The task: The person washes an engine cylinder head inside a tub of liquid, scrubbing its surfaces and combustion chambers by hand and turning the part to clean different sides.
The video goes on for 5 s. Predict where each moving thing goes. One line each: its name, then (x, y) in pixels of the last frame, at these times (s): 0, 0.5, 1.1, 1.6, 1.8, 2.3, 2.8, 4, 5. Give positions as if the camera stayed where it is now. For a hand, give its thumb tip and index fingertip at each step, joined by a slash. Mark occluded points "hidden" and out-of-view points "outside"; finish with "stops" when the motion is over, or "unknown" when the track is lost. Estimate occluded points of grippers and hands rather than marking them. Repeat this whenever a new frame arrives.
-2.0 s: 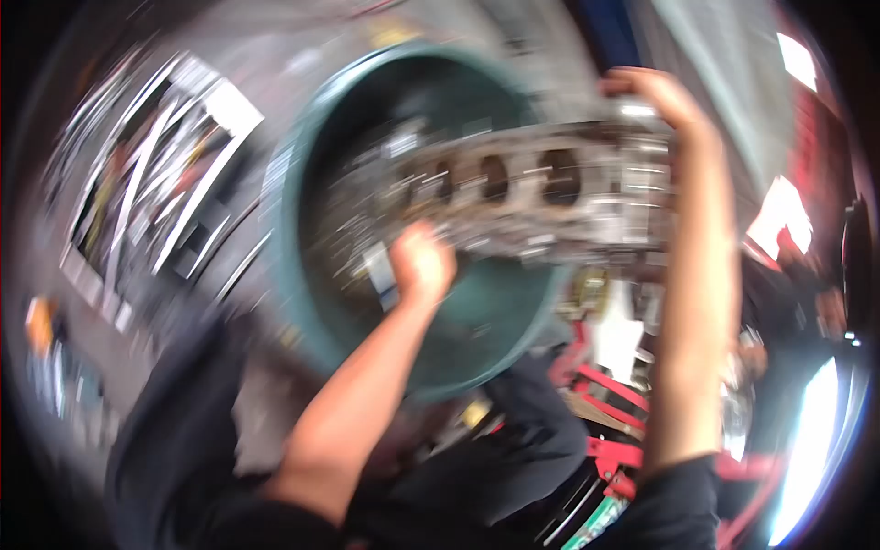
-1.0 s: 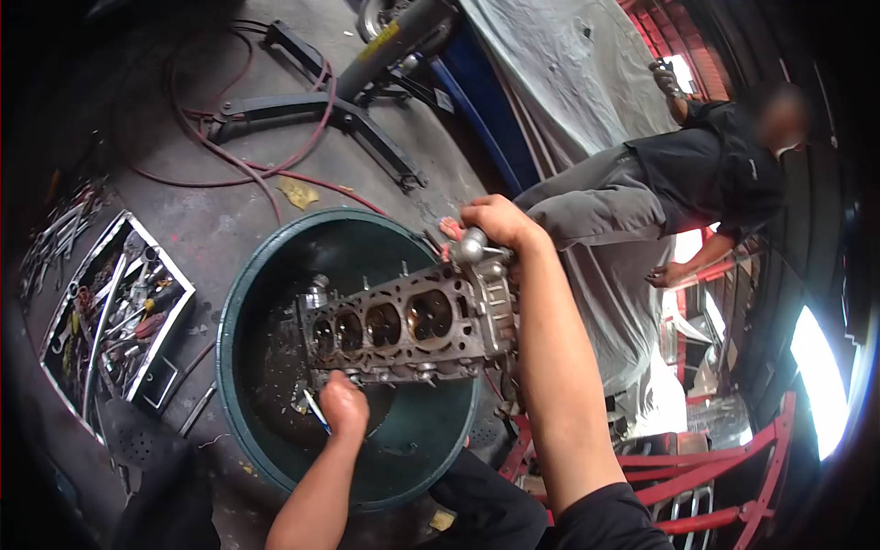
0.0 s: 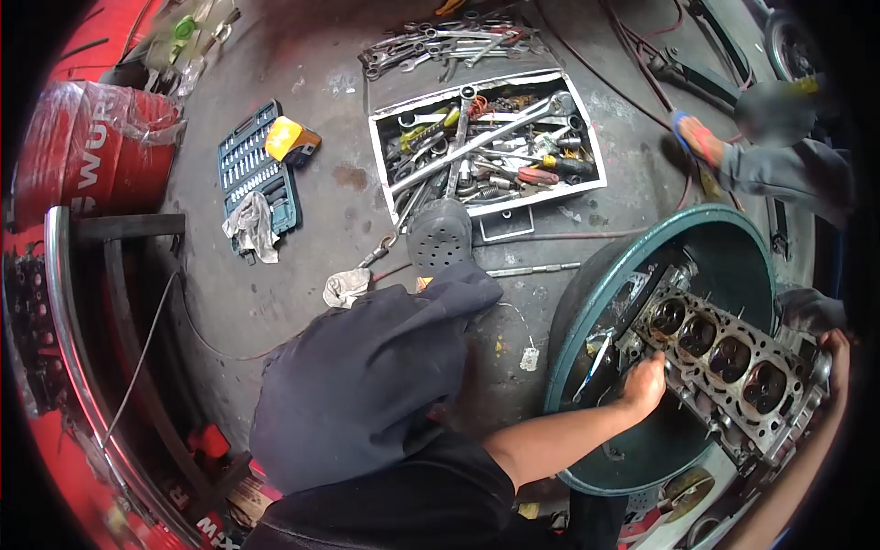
left hand: (663, 373)/(664, 371) (666, 377)/(666, 373) (677, 393)/(688, 373) (666, 383)/(673, 369) (656, 381)/(662, 372) (665, 384)/(670, 377) (665, 380)/(669, 373) (663, 359)/(663, 358) (675, 305)/(682, 306)
right hand: (831, 337)/(828, 348) (831, 334)/(826, 345) (833, 332)/(829, 337) stops

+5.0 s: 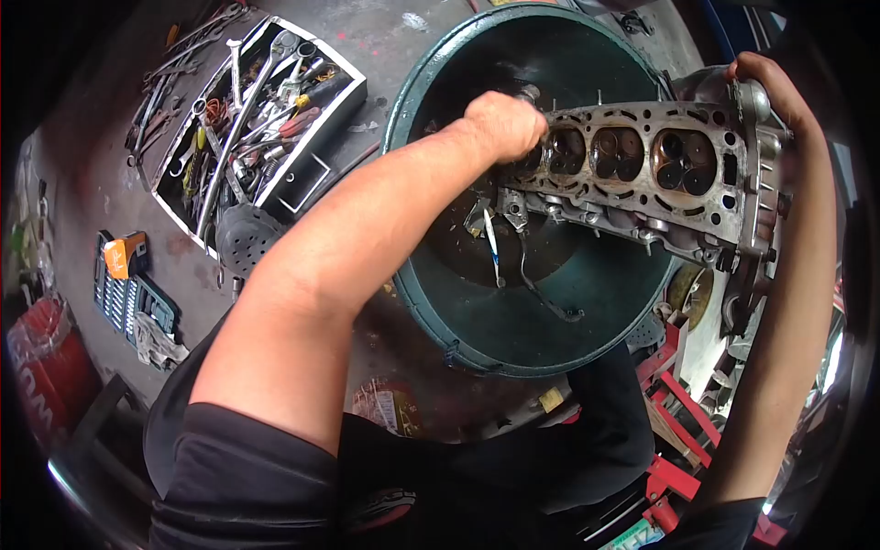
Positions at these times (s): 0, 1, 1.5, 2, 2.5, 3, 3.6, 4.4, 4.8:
left hand: (519, 140)/(532, 136) (481, 156)/(480, 156) unknown

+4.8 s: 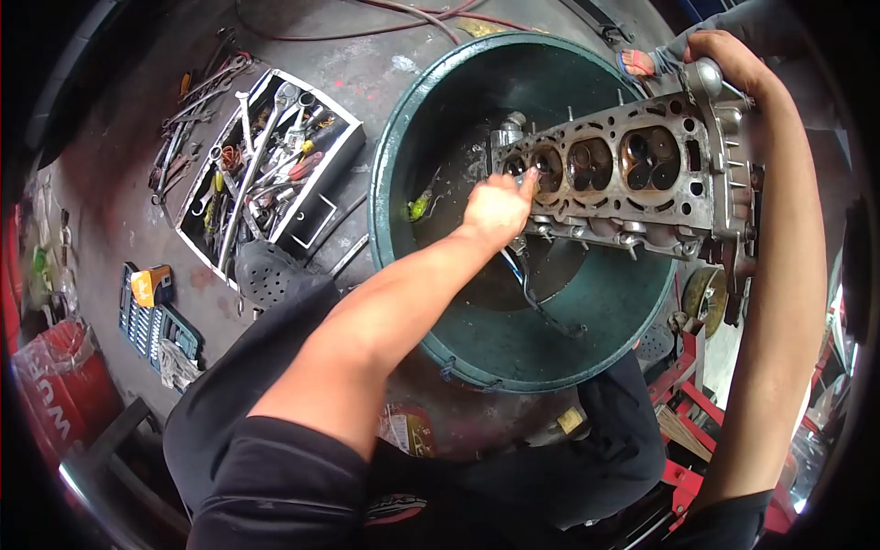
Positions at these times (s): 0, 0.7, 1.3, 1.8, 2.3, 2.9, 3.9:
metal engine cylinder head: (622, 176) (619, 172) (621, 175) (617, 173) (620, 170) (616, 176) (598, 194)
left hand: (518, 201)/(529, 173) (529, 198)/(528, 178) (507, 175)/(515, 155) (461, 176)/(455, 170) (505, 211)/(493, 211) (543, 179)/(539, 182) (532, 197)/(534, 180)
right hand: (696, 49)/(699, 58) (696, 42)/(700, 55) (694, 39)/(698, 56) (691, 42)/(693, 57) (687, 47)/(687, 51) (684, 34)/(686, 42) (675, 14)/(677, 32)

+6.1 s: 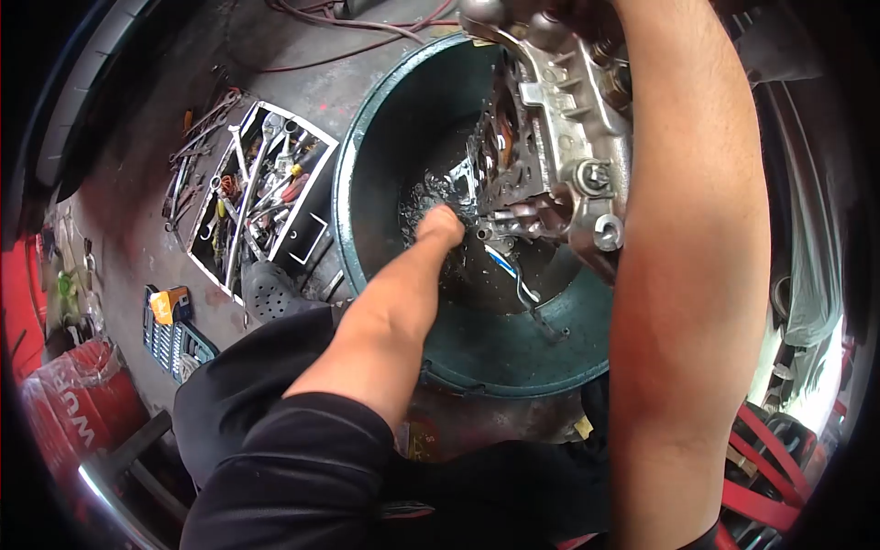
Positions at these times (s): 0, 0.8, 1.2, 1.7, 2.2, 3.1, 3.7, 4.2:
metal engine cylinder head: (543, 144) (527, 155) (530, 153) (526, 153) (516, 154) (517, 155) (516, 158) (523, 152)
left hand: (452, 220)/(441, 214) (491, 191)/(482, 197) (456, 178)/(458, 168) (482, 202)/(489, 185) (483, 204)/(489, 177) (454, 172)/(459, 164) (490, 201)/(492, 167) (503, 154)/(489, 109)

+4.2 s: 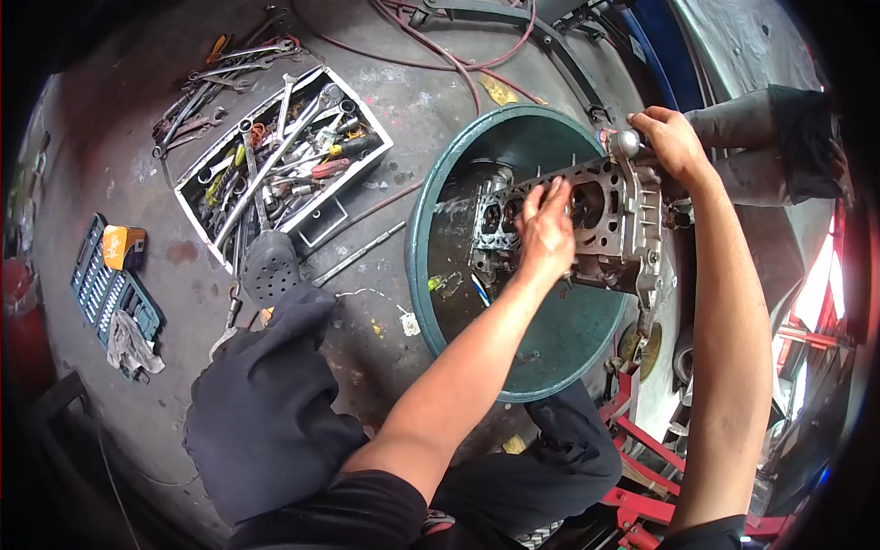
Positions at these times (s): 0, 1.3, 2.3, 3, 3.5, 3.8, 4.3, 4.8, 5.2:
metal engine cylinder head: (577, 223) (569, 226) (594, 232) (601, 231) (598, 233) (602, 234) (598, 230) stops
left hand: (559, 218)/(561, 184) (570, 199)/(565, 169) (568, 191)/(567, 159) (560, 226)/(559, 193) (495, 212)/(495, 206) (453, 203)/(448, 199) (499, 181)/(493, 173) (526, 207)/(528, 185) (526, 213)/(530, 192)
right hand: (632, 119)/(636, 125) (624, 114)/(642, 114) (674, 148)/(669, 153) (683, 155)/(677, 156) (685, 152)/(679, 153) (681, 153)/(674, 157) stops

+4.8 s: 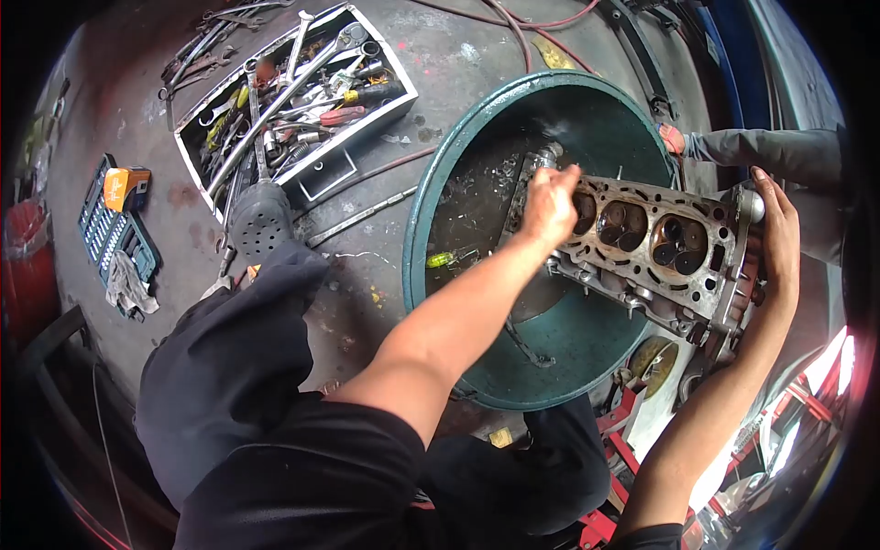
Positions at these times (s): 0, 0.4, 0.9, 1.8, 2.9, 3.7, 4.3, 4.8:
left hand: (564, 193)/(571, 167) (563, 200)/(572, 176) (589, 212)/(594, 183) (588, 208)/(592, 178) (601, 208)/(599, 175) (600, 198)/(595, 171) (603, 212)/(612, 184) (603, 225)/(615, 193)

